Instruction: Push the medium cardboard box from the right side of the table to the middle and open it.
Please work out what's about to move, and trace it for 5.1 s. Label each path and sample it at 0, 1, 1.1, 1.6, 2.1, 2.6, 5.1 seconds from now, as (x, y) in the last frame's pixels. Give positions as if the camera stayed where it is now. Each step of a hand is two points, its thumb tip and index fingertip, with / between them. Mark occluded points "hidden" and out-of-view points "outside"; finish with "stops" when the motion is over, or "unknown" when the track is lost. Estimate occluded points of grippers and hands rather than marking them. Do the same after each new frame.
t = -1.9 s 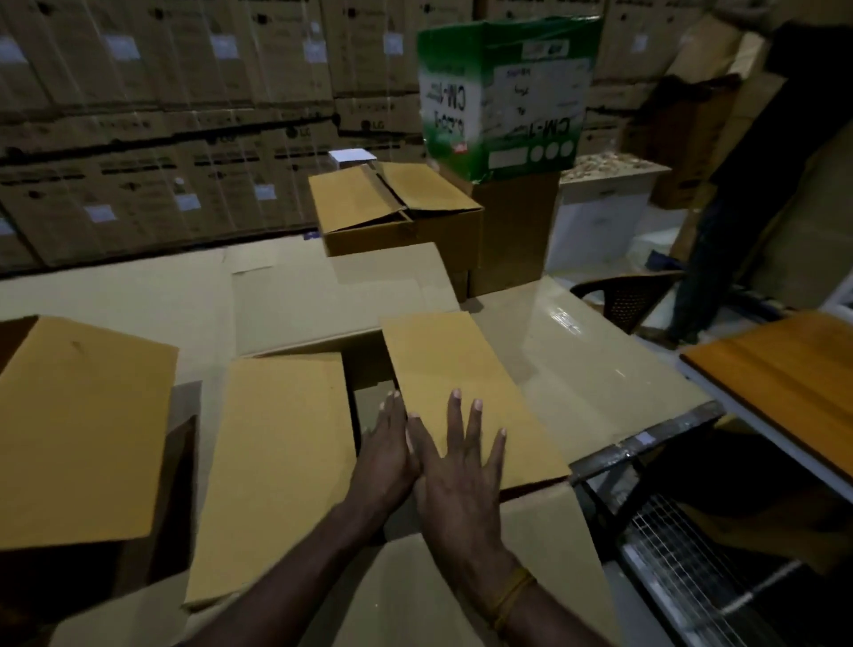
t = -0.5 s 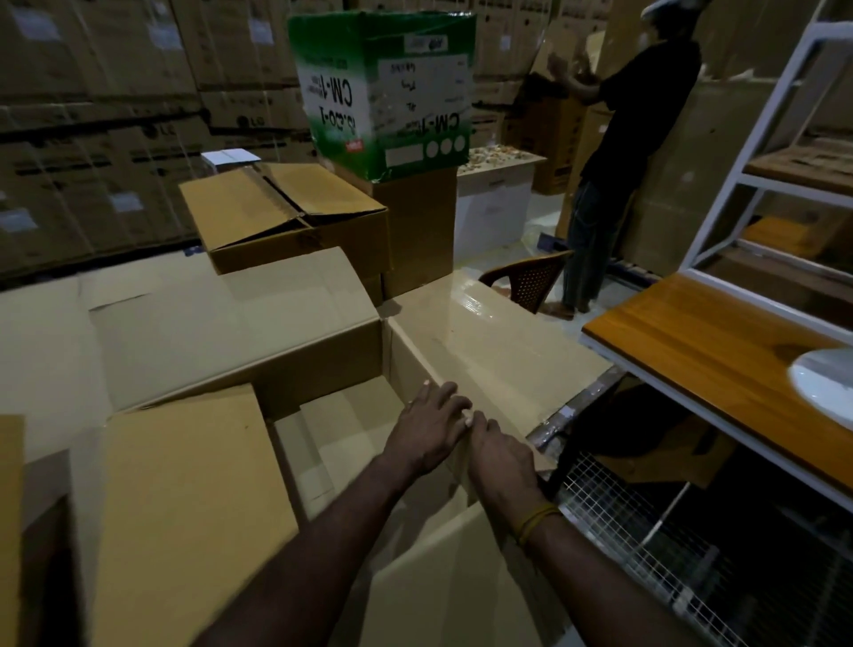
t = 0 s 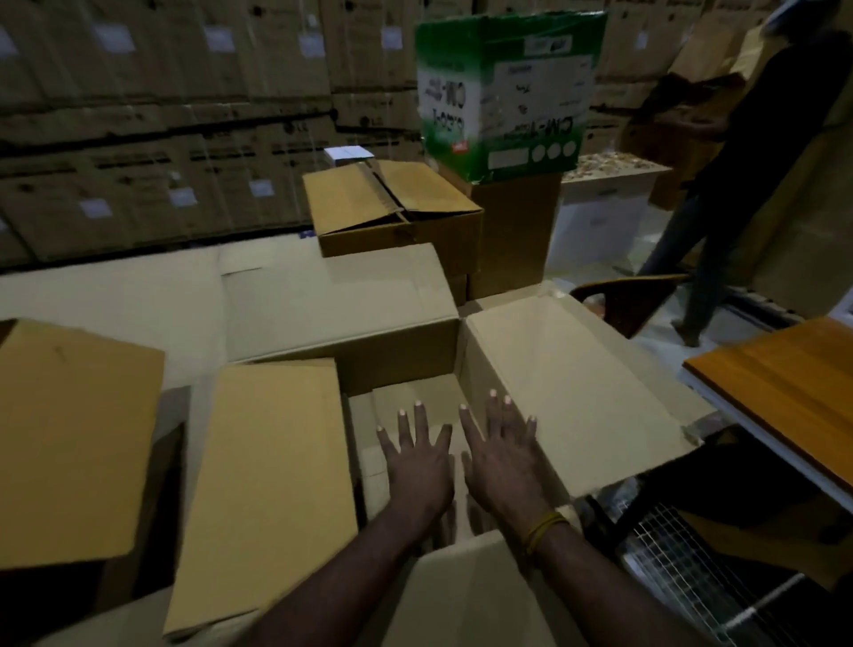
medium cardboard box with pale interior: (400, 427) (366, 468) (364, 463) (336, 462) (323, 466) (327, 493) outside
left hand: (452, 459)/(444, 413) (184, 405)/(188, 348) (141, 410)/(143, 352) (59, 502)/(12, 440) (105, 557)/(82, 517) (274, 623)/(260, 581) unknown
right hand: (465, 453)/(467, 399) (173, 483)/(194, 398) (144, 502)/(162, 416) (105, 542)/(96, 478) (127, 543)/(115, 500) (299, 606)/(317, 534) outside

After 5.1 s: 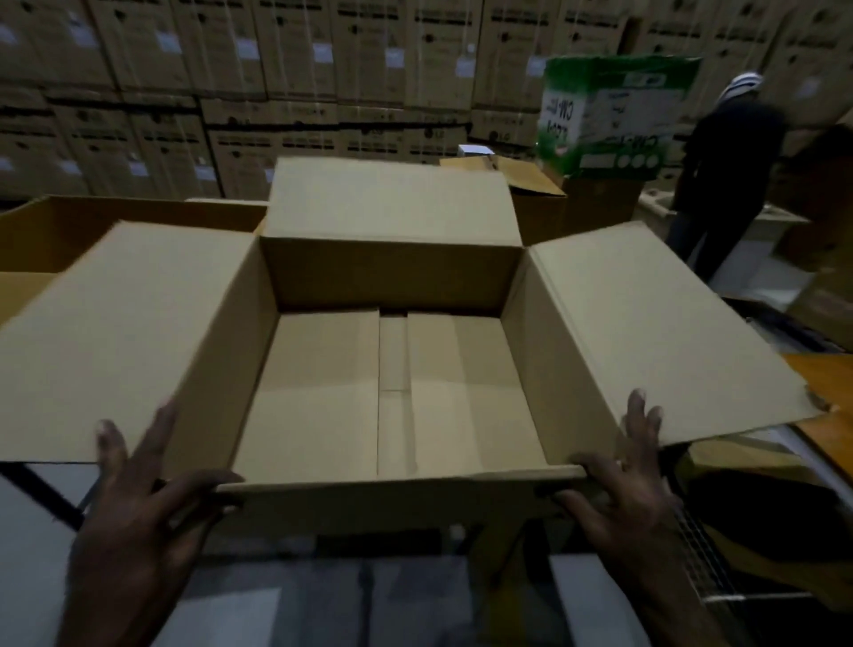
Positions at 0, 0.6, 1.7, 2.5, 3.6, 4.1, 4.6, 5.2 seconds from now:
medium cardboard box with pale interior: (396, 374) (148, 312) (42, 142) (30, 191) (78, 246) (45, 222) (38, 219) (234, 274)
left hand: (206, 511)/(225, 478) outside outside outside outside/(1, 253) (20, 222)/(31, 234) (51, 215)/(61, 208) (118, 213)/(124, 191)
right hand: (547, 512)/(556, 478) (354, 400)/(362, 364) (151, 194)/(162, 176) (115, 198)/(134, 182) (142, 263)/(180, 260) (92, 231)/(129, 230) (60, 207)/(91, 214) (117, 219)/(133, 204)

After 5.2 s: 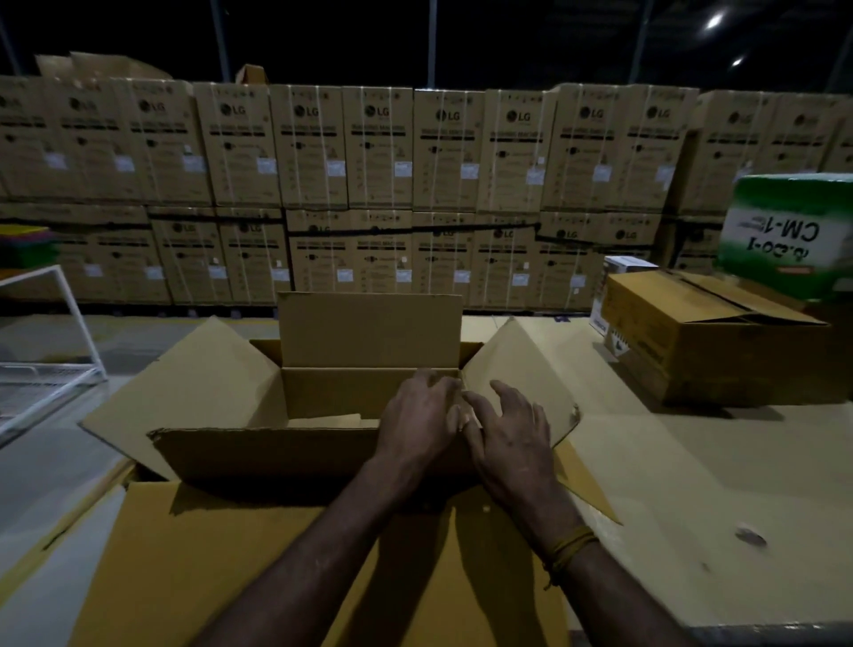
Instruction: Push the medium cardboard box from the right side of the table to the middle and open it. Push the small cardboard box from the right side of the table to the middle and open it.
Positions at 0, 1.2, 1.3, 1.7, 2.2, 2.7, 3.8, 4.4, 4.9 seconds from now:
small yellow-brown cardboard box with printed tape: (704, 331) (704, 331) (704, 331) (704, 331) (711, 322) (688, 325) (732, 376) (790, 478) (777, 502)
left hand: (466, 404)/(463, 372) (776, 437)/(769, 410) (774, 419)/(767, 392) (749, 373)/(745, 344) (735, 347)/(730, 315) (730, 334)/(713, 311) (817, 421)/(810, 408) outside (840, 551)/(813, 523)
right hand: (476, 416)/(475, 388) (799, 450)/(791, 424) (792, 432)/(786, 407) (758, 382)/(759, 356) (753, 344)/(755, 318) (765, 334)/(769, 311) outside outside outside

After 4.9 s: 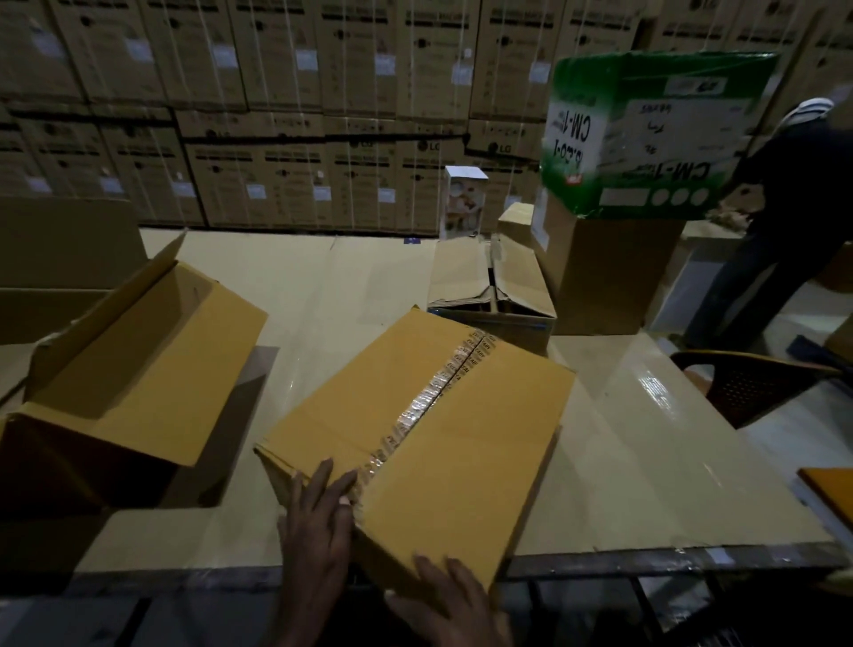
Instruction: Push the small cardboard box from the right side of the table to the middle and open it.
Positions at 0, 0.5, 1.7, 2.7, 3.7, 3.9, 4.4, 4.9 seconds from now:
small yellow-brown cardboard box with printed tape: (424, 440) (428, 432) (479, 499) (473, 442) (485, 468) (486, 483) (486, 484) (521, 516)
left hand: (347, 502)/(358, 470) (388, 493)/(379, 463) (386, 495)/(388, 465) (423, 394)/(405, 347) (470, 508)/(458, 438) (463, 523)/(451, 454) (460, 503)/(450, 432) (484, 557)/(470, 490)
right hand: (393, 613)/(377, 606) (442, 494)/(447, 452) (618, 542)/(659, 517) (508, 404)/(521, 354) (462, 529)/(462, 433) (459, 539)/(464, 446) (458, 520)/(471, 427) (523, 553)/(529, 475)

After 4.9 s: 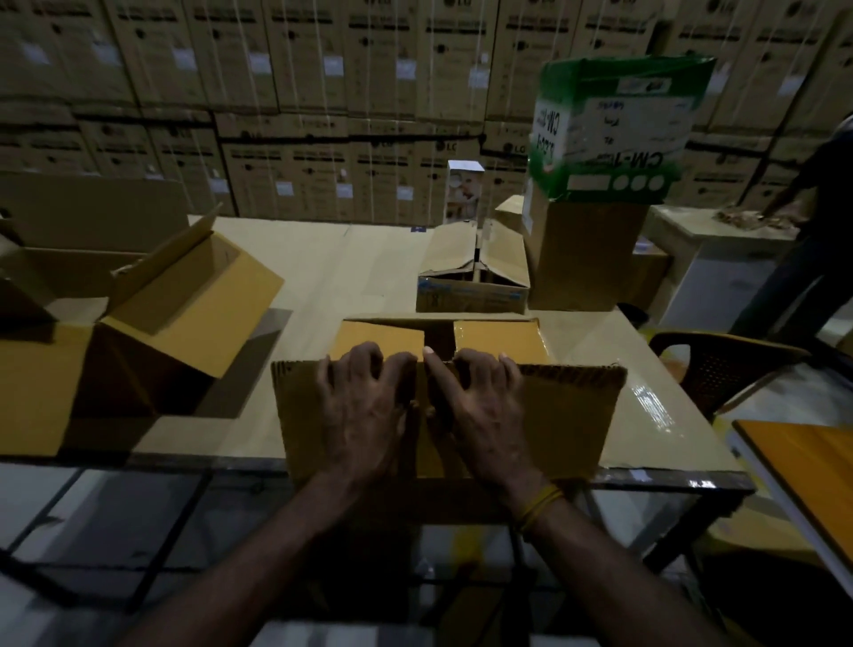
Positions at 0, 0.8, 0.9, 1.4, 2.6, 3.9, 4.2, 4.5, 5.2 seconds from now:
small yellow-brown cardboard box with printed tape: (446, 394) (455, 450) (455, 448) (448, 434) (467, 369) (472, 387) (486, 384) (470, 384) (446, 393)
left hand: (411, 407)/(401, 357) (417, 605)/(434, 511) (442, 631)/(437, 518) (439, 544)/(439, 454) (576, 371)/(582, 320) (462, 418)/(455, 377) (446, 392)/(434, 348) (389, 340)/(369, 290) (315, 404)/(288, 384)
right hand: (436, 403)/(440, 347) (469, 616)/(449, 536) (457, 616)/(451, 532) (438, 526)/(451, 461) (572, 401)/(583, 347) (456, 408)/(453, 376) (424, 398)/(422, 349) (359, 381)/(358, 315) (309, 417)/(287, 389)

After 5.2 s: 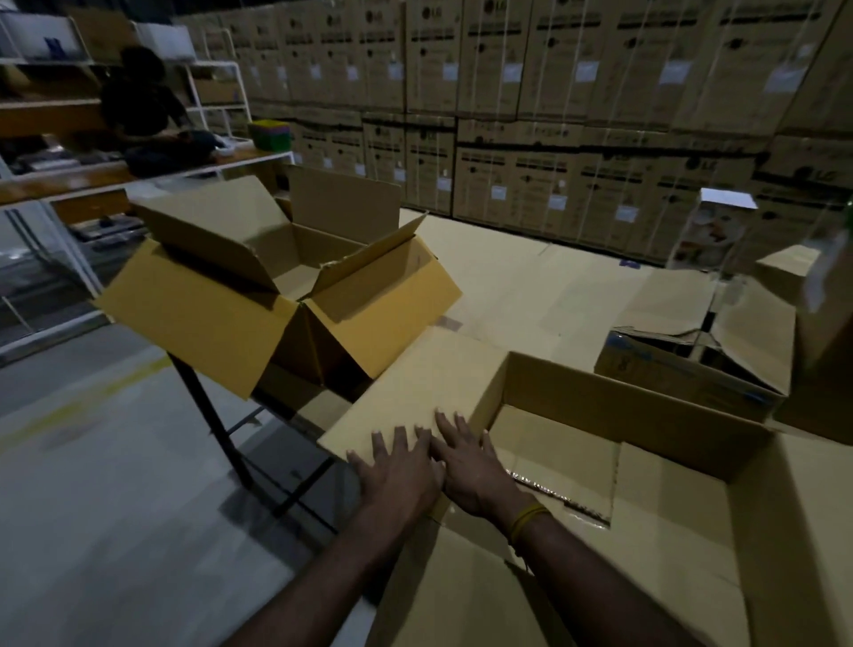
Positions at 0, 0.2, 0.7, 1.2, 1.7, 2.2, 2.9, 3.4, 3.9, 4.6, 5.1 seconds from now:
small yellow-brown cardboard box with printed tape: (600, 514) (600, 507) (587, 509) (591, 523) (620, 551) (618, 547) (501, 631) (230, 644) (160, 306) (180, 108) (184, 123)
left hand: (439, 456)/(421, 420) (438, 460)/(431, 434) (475, 510)/(474, 467) (509, 571)/(507, 538) (514, 612)/(515, 546) (511, 608)/(511, 570) outside/(378, 615) outside/(111, 571) (57, 313)/(47, 261) (102, 95)/(93, 60) (140, 111)/(137, 86)
right hand: (431, 462)/(420, 423) (430, 461)/(428, 442) (473, 510)/(479, 468) outside/(679, 603) outside outside outside outside (296, 402)/(330, 359) (242, 119)/(263, 90) (229, 132)/(247, 110)

